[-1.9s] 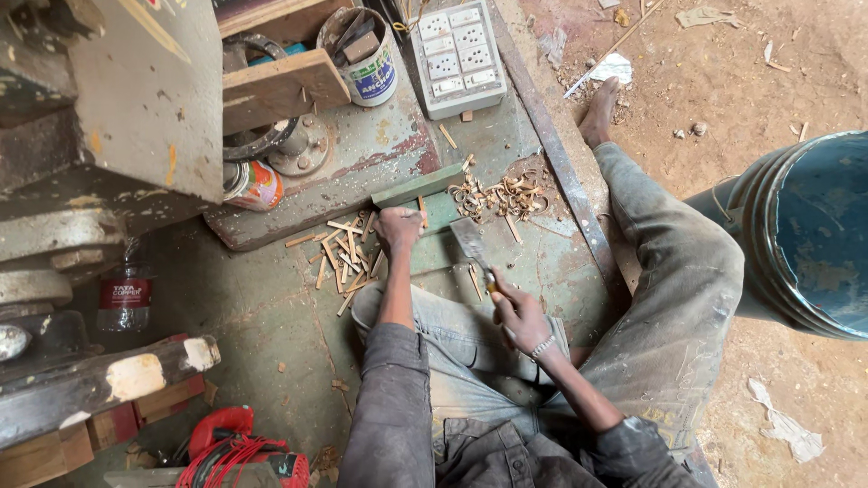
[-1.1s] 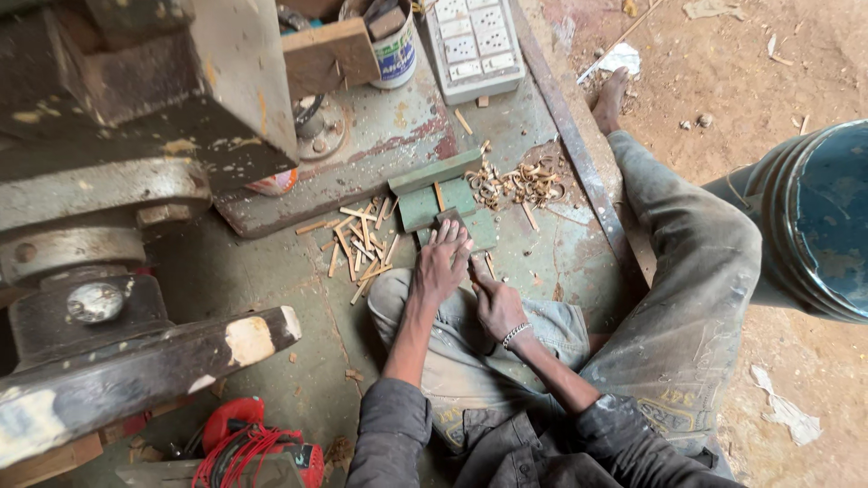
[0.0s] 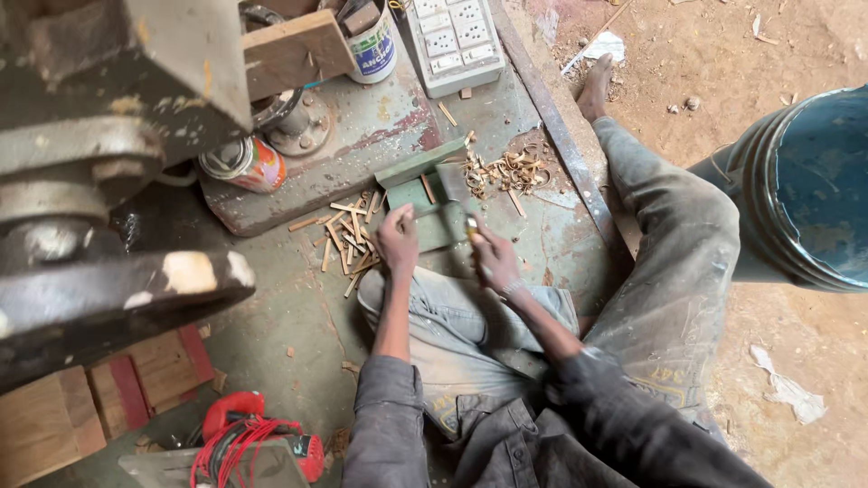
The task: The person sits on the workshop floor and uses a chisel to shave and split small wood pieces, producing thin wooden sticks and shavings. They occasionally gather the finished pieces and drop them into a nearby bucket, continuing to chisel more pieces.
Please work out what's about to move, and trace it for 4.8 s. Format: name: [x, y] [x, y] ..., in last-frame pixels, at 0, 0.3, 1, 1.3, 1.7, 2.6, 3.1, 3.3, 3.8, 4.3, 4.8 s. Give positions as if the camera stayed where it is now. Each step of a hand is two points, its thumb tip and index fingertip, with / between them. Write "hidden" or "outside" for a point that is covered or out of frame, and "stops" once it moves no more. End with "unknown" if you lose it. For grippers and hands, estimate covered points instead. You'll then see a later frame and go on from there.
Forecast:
wide chisel with orange handle: [464, 210] [514, 244] [504, 243] [481, 246] [450, 241] [453, 237] [454, 221] [452, 231] [452, 231] [461, 217] [507, 244]
small wooden stick: [429, 188] [427, 197] [418, 209] [418, 197] [421, 189] stops
left hand: [407, 211]/[409, 203] [415, 202]/[429, 187] [415, 202]/[412, 206] [409, 196]/[406, 197] [451, 236]/[439, 220] [451, 222]/[442, 208] [449, 223]/[441, 201] [450, 229]/[440, 210] [450, 224]/[439, 212] [403, 204]/[402, 196] [427, 198]/[423, 186]
right hand: [475, 235]/[472, 213] [528, 277]/[524, 249] [517, 277]/[513, 249] [499, 281]/[495, 253] [464, 277]/[460, 254] [464, 269]/[460, 241] [468, 259]/[466, 232] [465, 268]/[460, 242] [464, 268]/[462, 240] [471, 247]/[472, 222] [520, 279]/[517, 252]

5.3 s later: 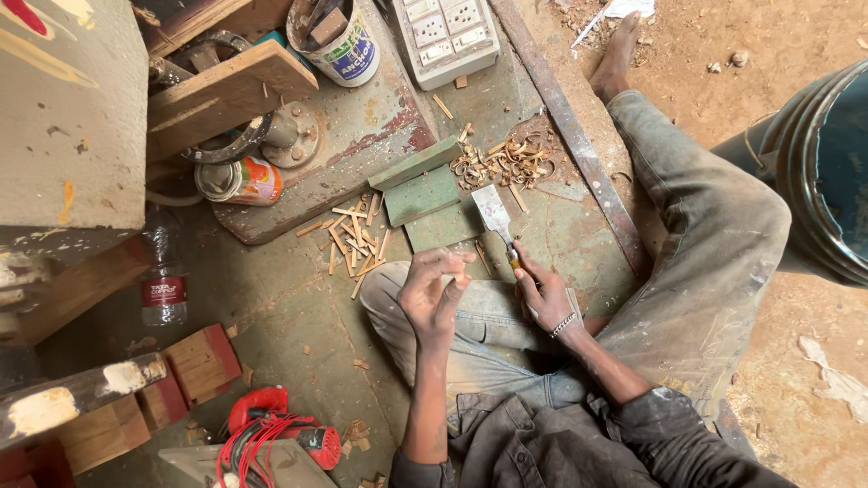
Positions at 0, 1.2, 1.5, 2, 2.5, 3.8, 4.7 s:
wide chisel with orange handle: [505, 236] [508, 233] [509, 231] [508, 237] [485, 245] [678, 225] [610, 243]
small wooden stick: [457, 267] [442, 278] [445, 277] [334, 266] hidden hidden hidden
blue plastic bucket: [816, 174] [816, 174] [816, 174] [816, 174] [816, 174] outside [776, 307]
left hand: [466, 277]/[456, 264] [427, 277]/[432, 268] [434, 279]/[438, 261] [334, 267]/[322, 260] [611, 267]/[613, 246] [740, 393]/[715, 368] [759, 226]/[761, 206]
right hand: [518, 271]/[517, 240] [520, 269]/[519, 239] [519, 269]/[519, 239] [516, 274]/[516, 241] [502, 286]/[500, 267] [647, 283]/[696, 257] [731, 201]/[766, 189]

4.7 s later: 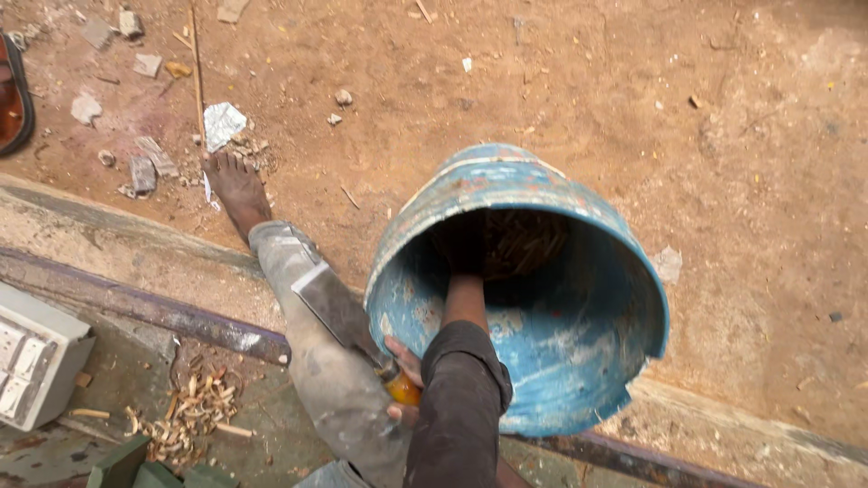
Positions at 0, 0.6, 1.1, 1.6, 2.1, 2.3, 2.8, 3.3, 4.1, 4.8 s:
wide chisel with orange handle: [366, 348] [383, 332] [384, 295] [388, 259] [392, 246] [396, 233] [405, 228] [426, 182] [389, 251] [394, 246]
blue plastic bucket: [518, 287] [531, 284] [524, 238] [516, 213] [502, 187] [499, 168] [485, 152] [459, 123] stops
handful of wooden sticks: hidden hidden hidden hidden [519, 238] [508, 234] outside [114, 484] [96, 480] [96, 480]
left hand: [471, 207]/[461, 190] [324, 184]/[305, 178] [321, 165]/[302, 165] [487, 197]/[468, 189] [524, 161]/[519, 147] [521, 139]/[517, 123] [265, 346]/[254, 328] [232, 330]/[219, 325] [237, 331]/[217, 325] [247, 276]/[239, 278]
right hand: [422, 225]/[437, 193] [417, 228]/[431, 205] [404, 223]/[417, 206] [414, 254]/[426, 240] [433, 267]/[445, 256] [437, 275]/[448, 262] [432, 266]/[431, 227] [435, 230]/[434, 196] [400, 299]/[395, 264] [409, 295]/[405, 265]

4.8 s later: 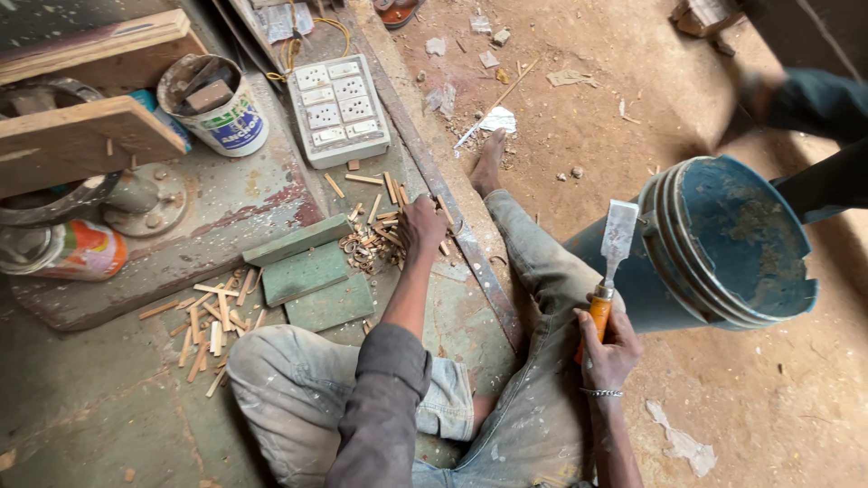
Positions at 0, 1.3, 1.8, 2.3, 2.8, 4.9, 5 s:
wide chisel with orange handle: [608, 278] [603, 278] [603, 276] [598, 276] [599, 274] [574, 266] [576, 267]
small wooden stick: hidden [425, 248] [336, 270] hidden hidden hidden hidden
left hand: [439, 213]/[430, 210] [423, 263]/[418, 242] [336, 276]/[332, 270] [306, 262]/[299, 265] [361, 256]/[364, 251] unknown
right hand: [584, 314]/[598, 295] [579, 312]/[592, 294] [581, 311]/[594, 295] [579, 310]/[595, 295] [581, 310]/[598, 297] [556, 307]/[571, 297] [560, 303]/[575, 293]

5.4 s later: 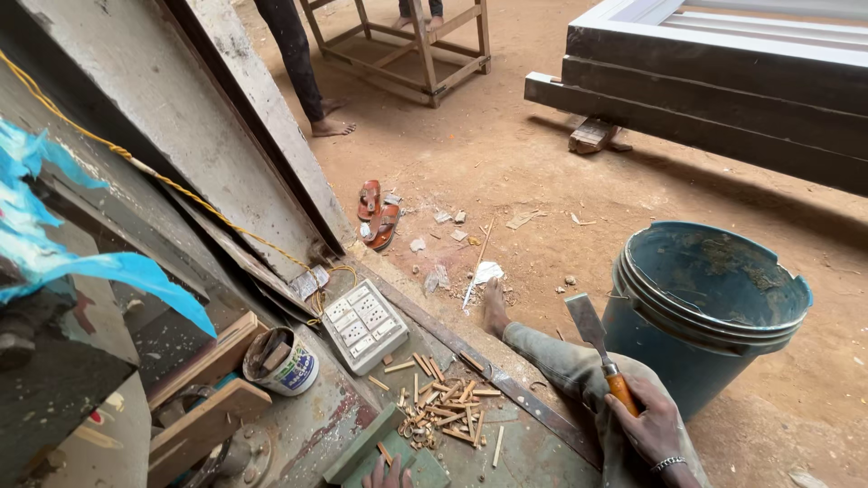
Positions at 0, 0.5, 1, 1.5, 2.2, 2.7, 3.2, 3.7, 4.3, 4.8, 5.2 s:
wide chisel with orange handle: [604, 359] [607, 358] [595, 375] [494, 476] outside outside outside outside outside [419, 479] [477, 473]
left hand: [411, 455]/[398, 432] [408, 444]/[400, 423] [405, 460]/[384, 440] [396, 480]/[389, 470] outside/[406, 482] outside/[408, 484] outside/[408, 486] outside/[408, 483] outside/[404, 478] outside/[389, 457] [387, 473]/[380, 467]
right hand: [610, 398]/[621, 378] [612, 397]/[622, 376] [604, 415]/[607, 394] outside outside outside outside outside outside outside outside/[489, 473]

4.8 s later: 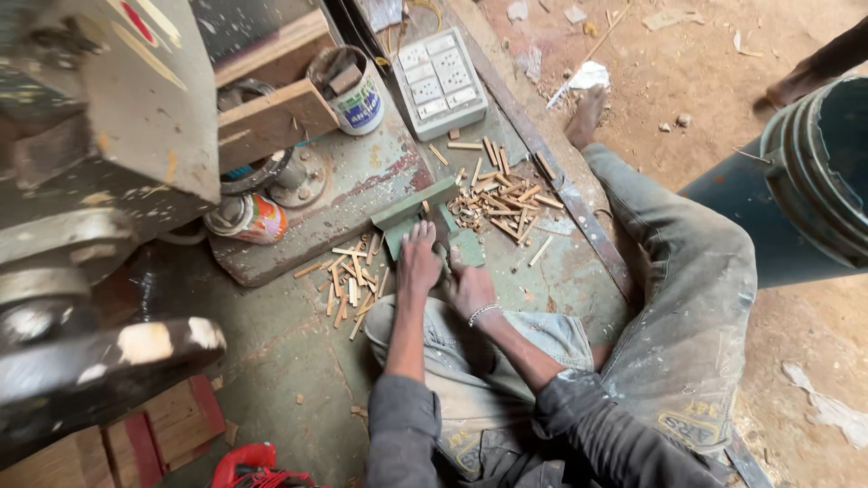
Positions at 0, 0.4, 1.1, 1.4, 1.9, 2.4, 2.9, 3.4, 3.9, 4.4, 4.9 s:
wide chisel with orange handle: [452, 248] [510, 261] [490, 271] [472, 269] [469, 271] [463, 257] [464, 243] [532, 270] [477, 272] [452, 270] [449, 258]
small wooden stick: [426, 209] [426, 209] [428, 225] [430, 224] [430, 224] [430, 224] [430, 224] [433, 230] [422, 231] [424, 223] [424, 223]
left hand: [432, 249]/[429, 221] [425, 233]/[418, 226] [424, 225]/[424, 232] [433, 251]/[432, 242] [461, 263]/[448, 252] [458, 249]/[442, 241] [421, 249]/[422, 235] [428, 230]/[428, 232] [416, 226]/[418, 224] [444, 261]/[437, 252] [441, 250]/[434, 239]
right hand: [450, 275]/[450, 270] [517, 293]/[519, 265] [506, 305]/[505, 274] [488, 301]/[484, 272] [483, 303]/[478, 281] [478, 288]/[472, 270] [482, 266]/[479, 248] [547, 300]/[544, 274] [492, 303]/[488, 274] [466, 307]/[462, 283] [464, 293]/[460, 273]

